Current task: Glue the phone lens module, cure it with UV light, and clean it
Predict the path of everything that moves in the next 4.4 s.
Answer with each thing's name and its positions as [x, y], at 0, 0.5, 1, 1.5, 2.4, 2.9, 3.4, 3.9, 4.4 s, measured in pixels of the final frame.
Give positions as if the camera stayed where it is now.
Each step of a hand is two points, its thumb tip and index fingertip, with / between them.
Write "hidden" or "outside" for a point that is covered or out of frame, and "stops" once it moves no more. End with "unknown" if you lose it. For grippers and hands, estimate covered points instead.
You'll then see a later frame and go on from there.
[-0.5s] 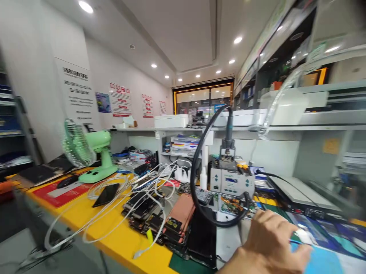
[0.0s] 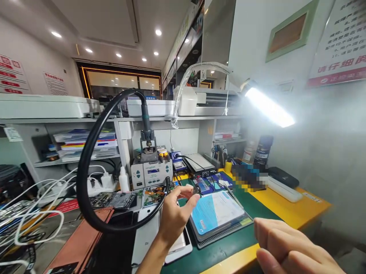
small metal phone lens module with flex cable: [188, 196] [201, 199] [201, 200] [197, 197] [189, 192] stops
yellow glue bottle with black nozzle: [228, 166] [228, 166] [228, 166] [229, 166] [222, 191] [220, 195] [220, 193] stops
left hand: [197, 195]/[195, 193] [200, 205]/[199, 198] [197, 205]/[200, 197] [195, 201]/[195, 193] [189, 196]/[187, 191] [187, 196]/[185, 190] stops

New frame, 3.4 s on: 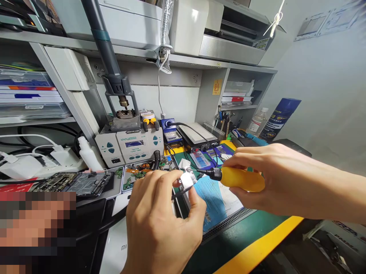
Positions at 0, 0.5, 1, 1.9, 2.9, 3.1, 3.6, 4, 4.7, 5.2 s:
yellow glue bottle with black nozzle: [239, 179] [242, 178] [242, 178] [243, 178] [245, 178] [245, 178] [245, 178] stops
right hand: [238, 185]/[233, 178] [244, 185]/[236, 180] [243, 185]/[246, 185] [246, 185]/[251, 185] [246, 186]/[252, 186] [246, 186]/[253, 185] [246, 184]/[252, 185] [250, 185]/[249, 184] [251, 186]/[248, 184] [251, 185]/[251, 182]

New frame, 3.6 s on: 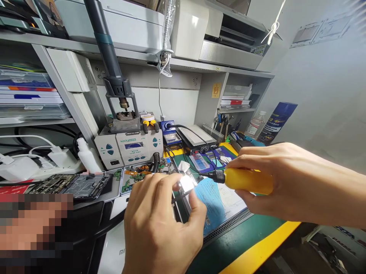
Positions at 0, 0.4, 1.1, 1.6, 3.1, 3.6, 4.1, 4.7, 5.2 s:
right hand: [245, 187]/[251, 187] [249, 187]/[248, 186] [250, 189]/[247, 187] stops

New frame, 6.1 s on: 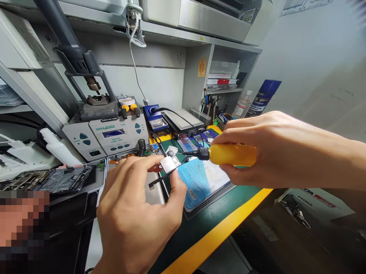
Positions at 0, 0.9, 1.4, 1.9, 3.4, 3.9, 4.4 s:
small metal phone lens module with flex cable: [169, 164] [171, 164] [171, 164] [171, 164] [176, 166] stops
yellow glue bottle with black nozzle: [229, 155] [229, 153] [230, 154] [233, 155] [238, 153] stops
left hand: [171, 172]/[164, 161] [172, 170]/[167, 161] [171, 172]/[167, 161] [170, 171]/[168, 159] [166, 172]/[172, 157] [167, 171]/[174, 157] [172, 172]/[175, 154]
right hand: [231, 162]/[229, 160] [231, 161]/[232, 160] [231, 162]/[230, 161] [238, 164]/[241, 163] [244, 163]/[245, 162] [240, 167]/[245, 162] [243, 166]/[249, 162]

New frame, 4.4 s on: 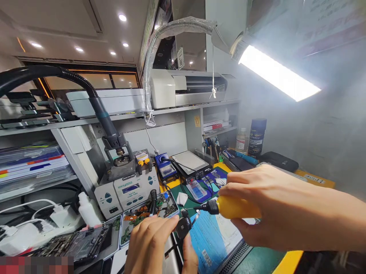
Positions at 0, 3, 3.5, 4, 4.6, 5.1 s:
small metal phone lens module with flex cable: [183, 226] hidden [175, 237] [205, 208] [218, 187] [224, 199]
yellow glue bottle with black nozzle: [235, 207] [224, 157] [224, 159] [225, 159] stops
right hand: [241, 220]/[243, 217] [222, 158]/[226, 159] [224, 149]/[228, 149] [221, 162]/[221, 161] [223, 168]/[223, 171] [245, 195]/[230, 181]

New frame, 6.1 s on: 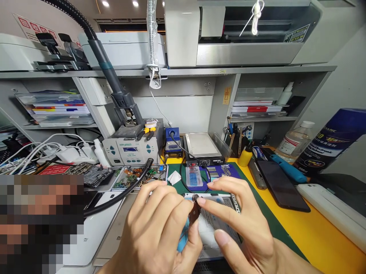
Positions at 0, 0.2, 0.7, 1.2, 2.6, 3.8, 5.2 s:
small metal phone lens module with flex cable: [194, 210] [194, 210] [199, 201] [204, 205] [197, 208] [194, 205] [210, 209]
left hand: [187, 216]/[195, 210] [186, 215]/[195, 209] [183, 215]/[196, 211] [185, 213]/[198, 212] [197, 218]/[196, 209] [187, 214]/[195, 205] [188, 244]/[203, 228]
right hand: [223, 232]/[203, 203] [223, 232]/[204, 204] [228, 232]/[209, 209] [235, 228]/[214, 211] [219, 211]/[211, 211] [226, 212]/[221, 202] [216, 205]/[202, 212]

